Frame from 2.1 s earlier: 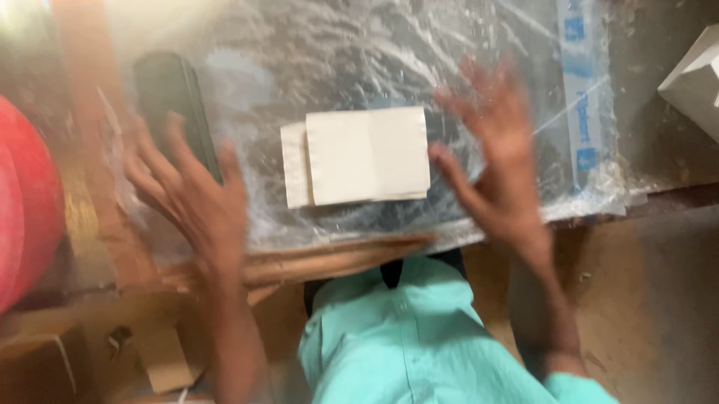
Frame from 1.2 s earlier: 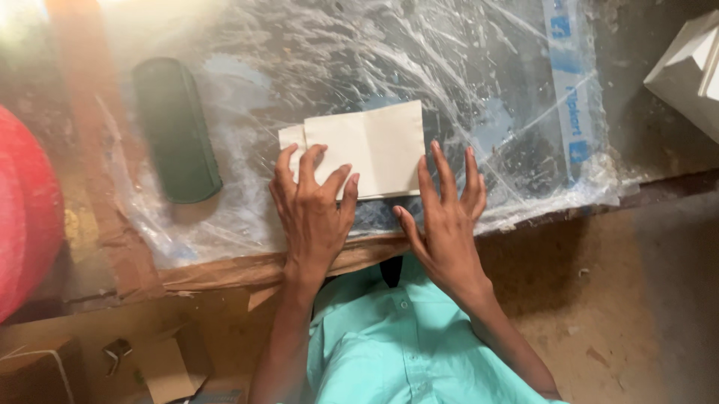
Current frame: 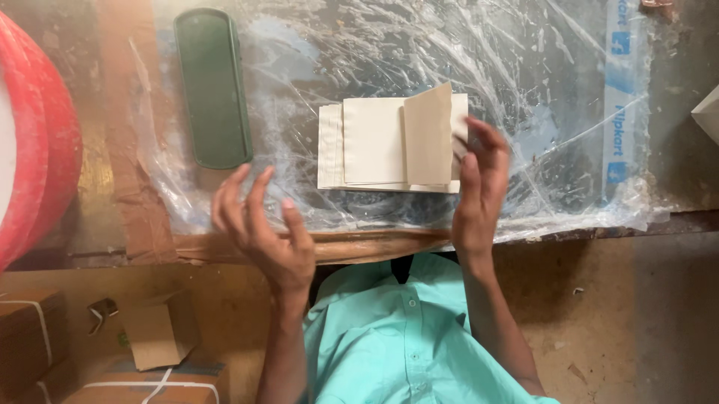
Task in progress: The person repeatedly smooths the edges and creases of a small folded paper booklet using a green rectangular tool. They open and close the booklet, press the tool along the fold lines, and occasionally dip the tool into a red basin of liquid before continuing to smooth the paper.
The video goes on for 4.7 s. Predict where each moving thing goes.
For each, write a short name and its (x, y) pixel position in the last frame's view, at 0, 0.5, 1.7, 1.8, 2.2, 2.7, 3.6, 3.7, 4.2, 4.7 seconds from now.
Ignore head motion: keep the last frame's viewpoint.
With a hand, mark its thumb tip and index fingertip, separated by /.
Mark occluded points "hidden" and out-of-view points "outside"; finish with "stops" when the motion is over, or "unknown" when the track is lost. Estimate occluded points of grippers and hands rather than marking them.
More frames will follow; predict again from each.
green rectangular brush: (213, 89) (213, 89) (213, 89) (213, 89) (213, 89) (255, 62) (424, 124) (349, 122) (455, 115) (315, 45)
folded white paper booklet: (404, 140) (405, 144) (410, 150) (410, 149) (403, 138) (404, 139) (381, 127) (417, 142) (396, 116) (420, 139)
left hand: (292, 198)/(271, 168) (368, 185)/(360, 133) (363, 175)/(338, 127) (365, 178)/(341, 130) (271, 92)/(169, 53) (289, 92)/(265, 41) (416, 164)/(436, 113) (365, 162)/(363, 110) (459, 153)/(432, 103) (332, 108)/(272, 54)
right hand: (471, 154)/(478, 121) (438, 155)/(455, 126) (441, 172)/(456, 147) (442, 171)/(458, 145) (431, 167)/(447, 117) (433, 164)/(446, 124) (442, 166)/(470, 120) (440, 174)/(475, 127) (351, 175)/(367, 132) (429, 204)/(485, 151)

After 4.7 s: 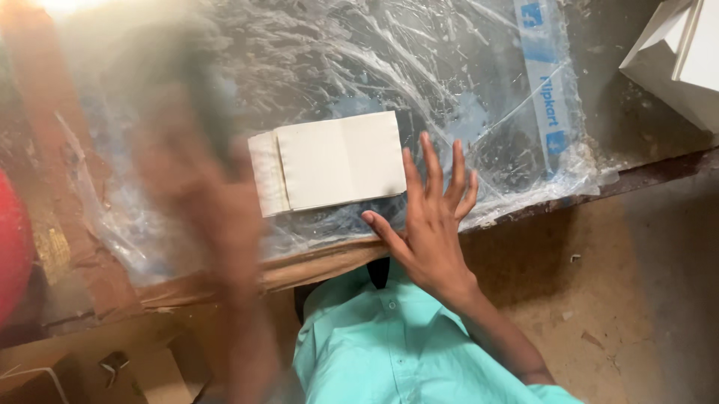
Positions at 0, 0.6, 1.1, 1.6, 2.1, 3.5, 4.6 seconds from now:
green rectangular brush: (200, 101) (93, 170) (93, 170) (93, 170) (93, 170) (93, 170) (120, 163)
folded white paper booklet: (340, 159) (340, 159) (335, 158) (332, 163) (325, 168) (362, 172) (334, 152)
left hand: (249, 150)/(170, 116) (302, 196)/(308, 189) (295, 192)/(313, 181) (290, 199)/(308, 184) (184, 251)/(184, 230) unknown
right hand: (366, 221)/(409, 156) (369, 224)/(407, 168) (384, 216)/(402, 173) (348, 197)/(323, 191) (343, 172)/(336, 155) (361, 137)/(357, 100) (372, 177)/(376, 130)

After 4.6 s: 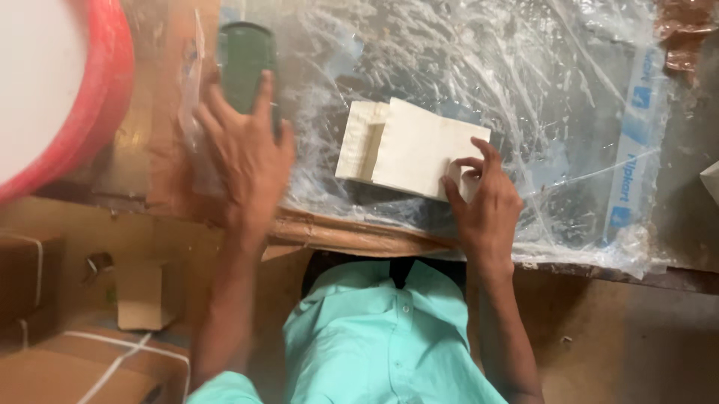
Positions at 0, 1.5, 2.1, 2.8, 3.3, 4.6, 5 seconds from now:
green rectangular brush: (247, 84) (257, 73) (265, 94) stops
folded white paper booklet: (428, 151) (430, 167) (435, 165) (458, 163) (442, 165) (442, 165) (430, 161)
left hand: (300, 129)/(281, 72) (289, 117)/(242, 69) (378, 192)/(399, 185) (306, 193)/(313, 166) (314, 200)/(322, 169) (310, 209)/(308, 165) (305, 211)/(301, 166)
right hand: (448, 187)/(476, 147) (437, 234)/(489, 194) (473, 220)/(476, 194) (493, 176)/(507, 150) (470, 165)/(471, 142) (470, 172)/(498, 145) (451, 175)/(468, 149)

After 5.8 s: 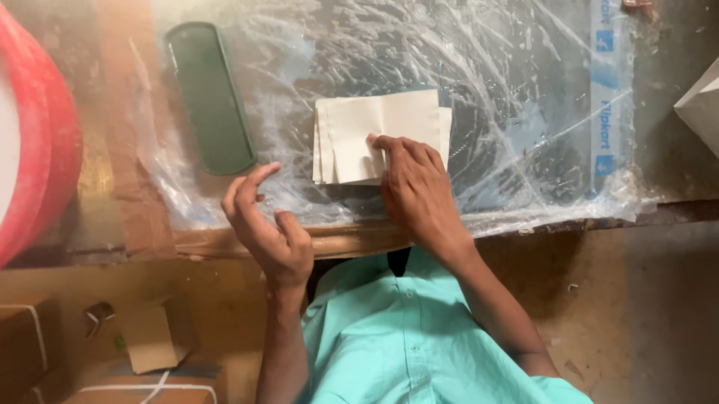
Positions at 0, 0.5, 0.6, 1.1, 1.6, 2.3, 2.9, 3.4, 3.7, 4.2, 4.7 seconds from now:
green rectangular brush: (211, 99) (211, 99) (211, 99) (211, 99) (211, 99) (211, 99) (211, 99) (211, 99) (211, 99) (185, 72) outside
folded white paper booklet: (379, 131) (374, 137) (373, 135) (397, 138) (469, 182) (408, 148) (390, 131) (394, 133) (390, 131) (391, 127) (373, 123)
left hand: (278, 210)/(270, 167) (300, 191)/(285, 153) (306, 190)/(289, 152) (392, 157)/(361, 102) (326, 122)/(335, 79) (350, 123)/(347, 119) (345, 99)/(346, 75) (344, 110)/(338, 85) (333, 101)/(316, 71) (214, 102)/(152, 55) outside
right hand: (395, 170)/(382, 138) (352, 150)/(402, 96) (340, 151)/(396, 90) (429, 143)/(431, 111) (514, 183)/(522, 151) (446, 158)/(465, 120) (419, 147)/(460, 92) (425, 141)/(462, 86) (416, 145)/(439, 88) (410, 147)/(417, 107) (396, 140)/(407, 102)

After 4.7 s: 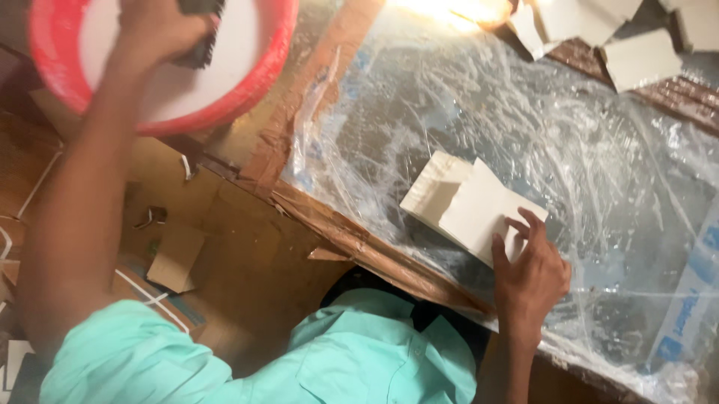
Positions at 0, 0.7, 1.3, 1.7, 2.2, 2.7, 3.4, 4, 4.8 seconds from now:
green rectangular brush: (202, 22) (218, 5) (414, 55) (382, 82) (472, 101) (458, 144) (657, 244) (412, 110) (412, 110)
folded white paper booklet: (489, 213) (495, 215) (504, 205) (506, 204) (512, 205) (520, 207) (540, 199) (523, 212) (512, 206)
left hand: (213, 19)/outside (230, 12)/outside (407, 110)/(416, 68) (383, 122)/(390, 80) (460, 141)/(480, 102) (449, 185)/(470, 143) (614, 276)/(625, 220) (454, 187)/(461, 187) (406, 204)/(429, 191)
right hand: (499, 235)/(525, 212) (501, 238)/(526, 214) (510, 234)/(537, 205) (515, 231)/(544, 201) (516, 233)/(555, 205) (525, 237)/(578, 220) (466, 236)/(505, 195) (543, 258)/(582, 235) (525, 212)/(536, 194)

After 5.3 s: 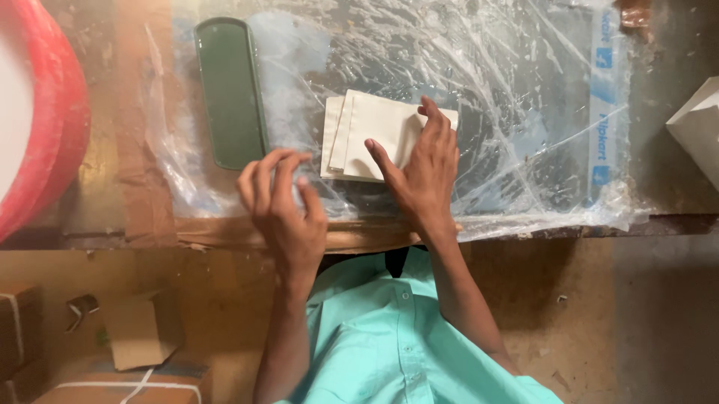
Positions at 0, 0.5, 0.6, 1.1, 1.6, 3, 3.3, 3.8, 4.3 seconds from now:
green rectangular brush: (231, 94) (231, 94) (231, 94) (231, 94) (231, 94) (231, 94) (231, 94) (231, 94) (232, 67)
folded white paper booklet: (391, 137) (381, 131) (390, 123) (453, 165) (433, 133) (411, 125) (408, 139) (407, 142) (404, 133)
left hand: (301, 184)/(305, 156) (357, 147)/(328, 106) (359, 143)/(322, 96) (451, 168)/(431, 112) (404, 137)/(394, 128) (369, 134)/(322, 81) (372, 129)/(316, 71) (366, 130)/(291, 76) (265, 101)/(231, 41)
right hand: (368, 144)/(425, 104) (396, 121)/(417, 103) (413, 114)/(425, 95) (453, 146)/(465, 97) (598, 159)/(604, 115) (442, 133)/(445, 124) (433, 149)/(444, 140) (422, 164)/(469, 129) (420, 164)/(455, 118)

